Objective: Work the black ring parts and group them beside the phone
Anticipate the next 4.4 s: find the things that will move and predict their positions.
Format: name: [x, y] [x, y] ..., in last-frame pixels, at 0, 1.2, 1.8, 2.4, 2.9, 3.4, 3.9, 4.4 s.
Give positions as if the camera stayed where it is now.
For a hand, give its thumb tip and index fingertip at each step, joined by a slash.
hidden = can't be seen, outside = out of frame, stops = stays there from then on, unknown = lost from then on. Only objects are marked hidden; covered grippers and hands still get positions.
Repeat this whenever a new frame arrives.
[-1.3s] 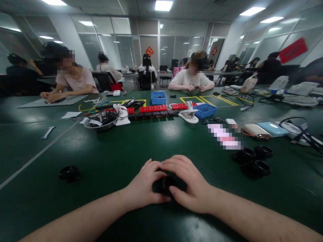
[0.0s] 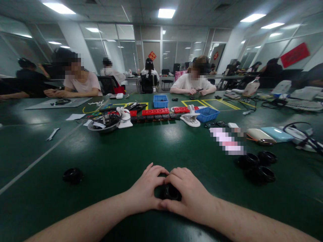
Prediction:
black plastic ring part: [169, 192] [166, 194] [169, 192] [163, 194] [166, 195] [163, 194] [168, 193] [162, 192]
right hand: [162, 208]/[165, 188] [174, 207]/[162, 204] [164, 204]/[165, 185] [172, 216]/[161, 211] [170, 206]/[163, 199] [174, 213]/[163, 214] [164, 202]/[166, 188] [174, 210]/[161, 216]

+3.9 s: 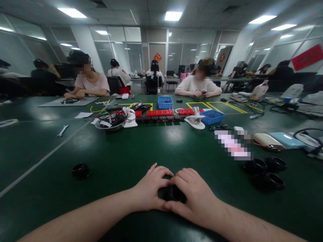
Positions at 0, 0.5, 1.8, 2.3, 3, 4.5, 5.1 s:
right hand: [168, 202]/[170, 189] [179, 211]/[166, 216] [169, 201]/[167, 179] [180, 212]/[168, 212] [169, 201]/[171, 188] [179, 215]/[169, 218] [174, 206]/[166, 195]

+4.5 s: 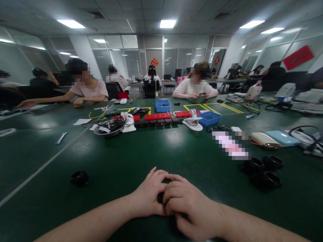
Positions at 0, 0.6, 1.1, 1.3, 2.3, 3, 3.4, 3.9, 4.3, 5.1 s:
black plastic ring part: [166, 198] [170, 198] [166, 198] [172, 199] [172, 196] [167, 199] [172, 198] [167, 199] [171, 198] [167, 199]
right hand: [179, 218]/[168, 221] [173, 209]/[166, 199] [179, 219]/[164, 215] [169, 215]/[167, 194] [169, 206]/[167, 189] [177, 218]/[167, 219] [169, 210]/[168, 193] [179, 219]/[170, 221] [168, 211]/[165, 193] [177, 218]/[165, 214]

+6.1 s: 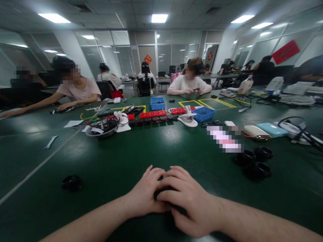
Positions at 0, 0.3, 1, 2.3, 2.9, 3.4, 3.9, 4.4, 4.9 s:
left hand: [170, 210]/[175, 185] [169, 210]/[174, 188] [169, 210]/[175, 185] [169, 211]/[174, 190] [169, 211]/[175, 183] [167, 211]/[172, 193] [170, 210]/[174, 182] [167, 211]/[173, 191] [168, 209]/[174, 189]
right hand: [174, 213]/[159, 204] [165, 205]/[165, 191] [171, 212]/[158, 199] [165, 206]/[163, 192] [171, 216]/[158, 209] [169, 207]/[162, 199] [171, 214]/[157, 201] [167, 205]/[161, 195] [171, 215]/[161, 215]

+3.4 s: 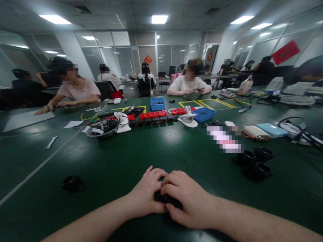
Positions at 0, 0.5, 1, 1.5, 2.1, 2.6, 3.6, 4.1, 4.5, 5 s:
left hand: [167, 211]/[172, 193] [170, 210]/[174, 182] [168, 211]/[173, 191] [168, 209]/[174, 190] [168, 211]/[172, 194] [169, 209]/[174, 187] [169, 210]/[175, 189] [167, 209]/[173, 190] [166, 209]/[172, 194] [165, 206]/[174, 193]
right hand: [170, 207]/[162, 199] [171, 214]/[157, 201] [167, 206]/[161, 196] [171, 216]/[161, 215] [169, 207]/[162, 198] [172, 215]/[161, 213] [170, 215]/[160, 208] [165, 202]/[169, 191] [169, 205]/[162, 197] [165, 208]/[166, 210]

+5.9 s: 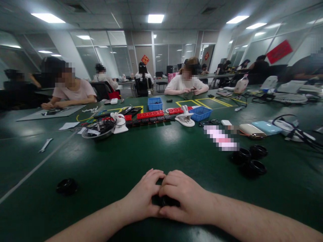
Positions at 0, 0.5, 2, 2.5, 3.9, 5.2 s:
left hand: [168, 216]/[170, 198] [167, 217]/[173, 195] [168, 211]/[170, 185] [169, 217]/[172, 191] [167, 211]/[169, 190] [166, 217]/[172, 195]
right hand: [160, 214]/[160, 201] [168, 220]/[154, 219] [161, 210]/[155, 189] [171, 216]/[157, 216] [163, 209]/[158, 194] [173, 219]/[164, 223]

